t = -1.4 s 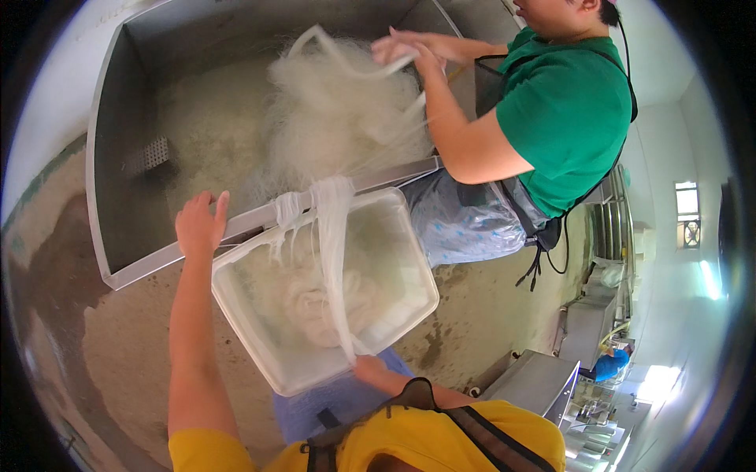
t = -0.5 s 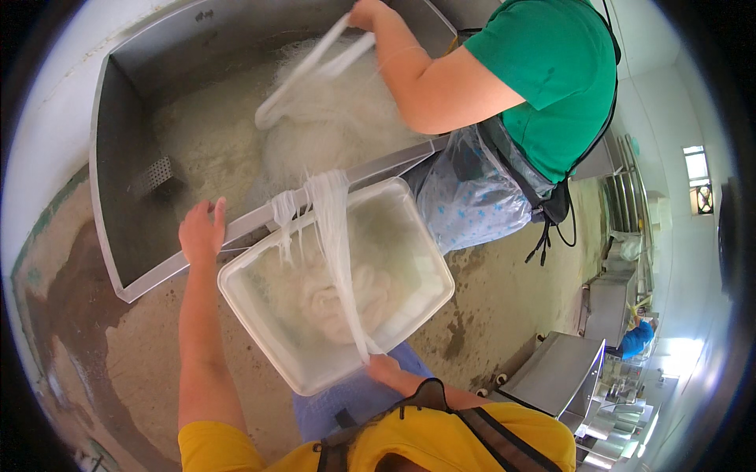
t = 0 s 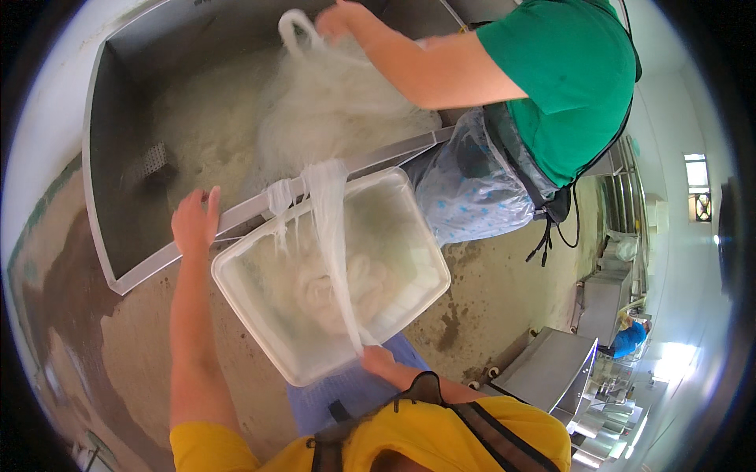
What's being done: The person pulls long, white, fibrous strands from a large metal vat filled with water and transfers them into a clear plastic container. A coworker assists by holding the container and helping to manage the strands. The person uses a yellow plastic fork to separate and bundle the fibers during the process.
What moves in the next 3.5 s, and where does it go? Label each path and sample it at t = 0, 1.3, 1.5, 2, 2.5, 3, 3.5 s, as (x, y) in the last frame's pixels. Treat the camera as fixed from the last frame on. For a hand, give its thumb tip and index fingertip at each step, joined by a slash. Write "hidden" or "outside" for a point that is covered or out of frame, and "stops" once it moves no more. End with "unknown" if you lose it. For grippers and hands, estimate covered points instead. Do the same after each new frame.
long bundle of white strands: (334, 260) (365, 254) (372, 261) (350, 227) (347, 215) (335, 194) (335, 249)
left hand: (215, 193)/(204, 199) (402, 305)/(400, 311) (418, 339)/(413, 342) (306, 329)/(302, 316) (140, 236)/(137, 227) (148, 241)/(150, 238) (277, 174)/(278, 167)
right hand: (359, 355)/(362, 354) (404, 296)/(406, 282) (399, 228)/(369, 239) (350, 244)/(346, 249) (356, 248)/(361, 245) (351, 232)/(362, 228) (341, 319)/(349, 323)

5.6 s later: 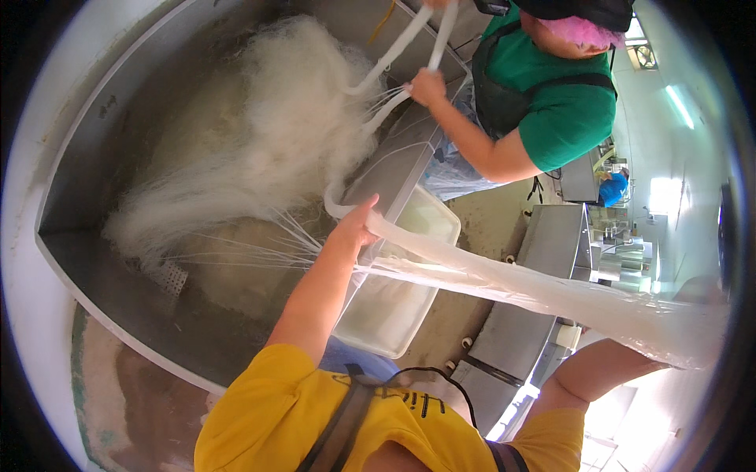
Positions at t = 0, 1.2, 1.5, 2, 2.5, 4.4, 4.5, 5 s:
long bundle of white strands: (508, 281) (185, 331) (193, 318) (291, 325) (300, 315) (357, 310) (373, 305) (447, 319)

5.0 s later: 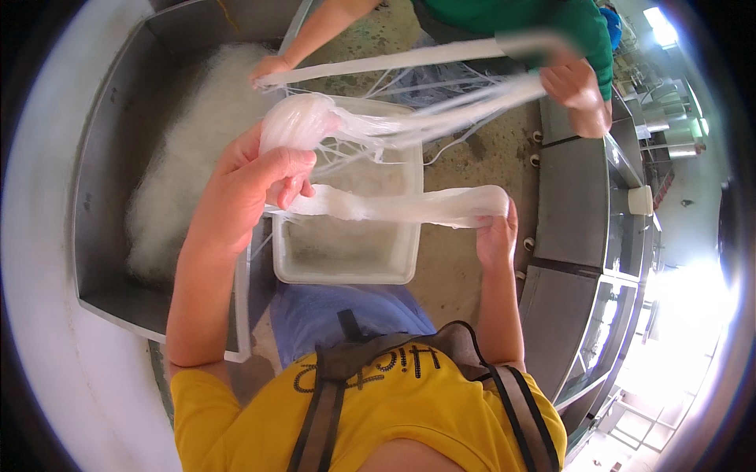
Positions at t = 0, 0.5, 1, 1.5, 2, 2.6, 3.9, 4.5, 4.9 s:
long bundle of white strands: (343, 201) (368, 181) (327, 200) (327, 200) (327, 200) (327, 200) hidden hidden hidden
tangled mass of white strands: (201, 159) (201, 159) (201, 159) (201, 159) (201, 159) (201, 159) (221, 138) (222, 166) (193, 149)
left hand: (307, 157)/(319, 147) (388, 196)/(388, 188) (369, 231)/(360, 221) (133, 312)/(117, 315) (133, 320)/(121, 327) (135, 322)/(123, 327) (254, 160)/(256, 149) (141, 229)/(143, 221) (163, 204)/(172, 201)
right hand: (490, 206)/(490, 195) (425, 163)/(421, 155) (378, 224)/(379, 214) (246, 251)/(271, 224) (248, 257)/(264, 232) (250, 257)/(269, 233) (259, 285)/(278, 270) (266, 287)/(289, 275) (266, 282)/(288, 270)

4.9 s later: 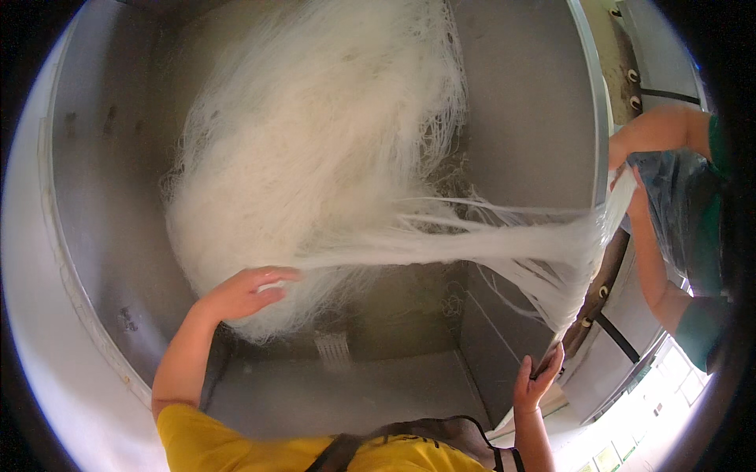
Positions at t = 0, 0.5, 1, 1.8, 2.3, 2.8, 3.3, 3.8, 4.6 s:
tangled mass of white strands: (301, 165) (312, 153) (301, 180) (287, 189) (300, 177) (312, 199) (296, 224) (306, 197) (300, 214)
left hand: (281, 288)/(293, 271) (291, 184)/(289, 175) (133, 127)/(144, 127) (277, 302)/(268, 287) (361, 230)/(353, 230) (459, 307)/(452, 305) (355, 263)/(350, 249) (329, 260)/(322, 246) (300, 355)/(289, 347)
right hand: (528, 361)/(558, 345) (537, 367)/(569, 354) (542, 368)/(574, 355) (540, 352)/(571, 334) (541, 351)/(575, 333) (536, 354)/(571, 331) (534, 350)/(569, 327) (538, 347)/(573, 328) (539, 345)/(574, 325)

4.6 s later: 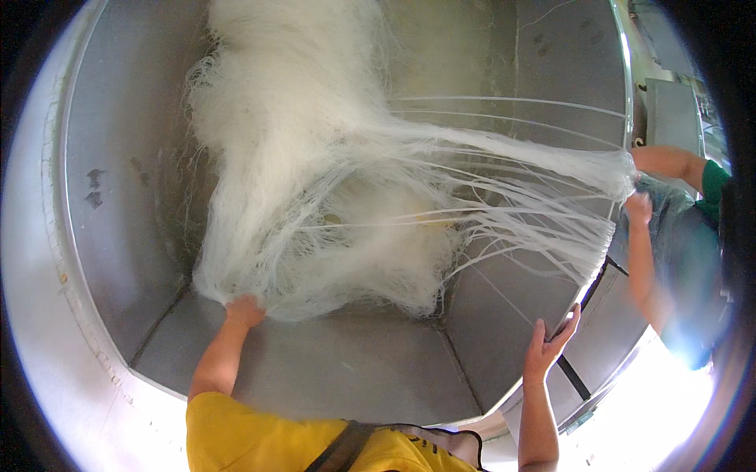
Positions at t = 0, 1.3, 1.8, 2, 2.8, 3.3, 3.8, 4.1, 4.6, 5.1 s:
tangled mass of white strands: (307, 159) (298, 169) (300, 159) (290, 167) (320, 160) (312, 166) (316, 144) (318, 167) (307, 163) (324, 161)
left hand: (264, 308)/(252, 297) (200, 268)/(198, 271) (329, 189)/(314, 181) (339, 226)/(327, 228) (351, 95)/(348, 98) (186, 78)/(188, 84) (371, 159)/(378, 142) (258, 142)/(256, 134) (214, 152)/(210, 141) (323, 222)/(322, 203)
right hand: (542, 324)/(577, 307) (544, 326)/(578, 309) (541, 327)/(576, 312) (540, 328)/(576, 313) (550, 217)/(597, 177) (645, 46)/(642, 25) (572, 35)/(563, 13) (528, 286)/(521, 262) (500, 378)/(535, 366) (507, 362)/(536, 354)

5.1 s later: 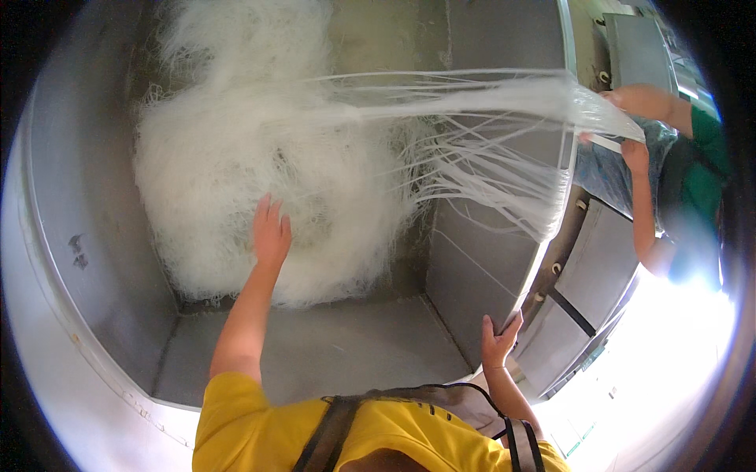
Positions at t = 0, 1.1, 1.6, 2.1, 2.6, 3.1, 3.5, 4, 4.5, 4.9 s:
tangled mass of white strands: (266, 171) (266, 171) (289, 134) (290, 123) (291, 143) (288, 155) (304, 147) (306, 138) (298, 152) (312, 134)
left hand: (285, 218)/(280, 202) (357, 230)/(359, 212) outside (282, 86)/(286, 72) (301, 149)/(298, 137) (204, 270)/(198, 257) (317, 177)/(322, 159) (360, 76)/(356, 73) (118, 59)/(122, 64) (308, 149)/(312, 131)
right hand: (487, 319)/(516, 307) (483, 324)/(511, 312) (476, 336)/(505, 326) (479, 331)/(507, 320) (481, 329)/(510, 318) (484, 325)/(512, 314) (482, 322)/(512, 312) (478, 332)/(508, 323) (482, 332)/(511, 321) (481, 327)/(510, 317)

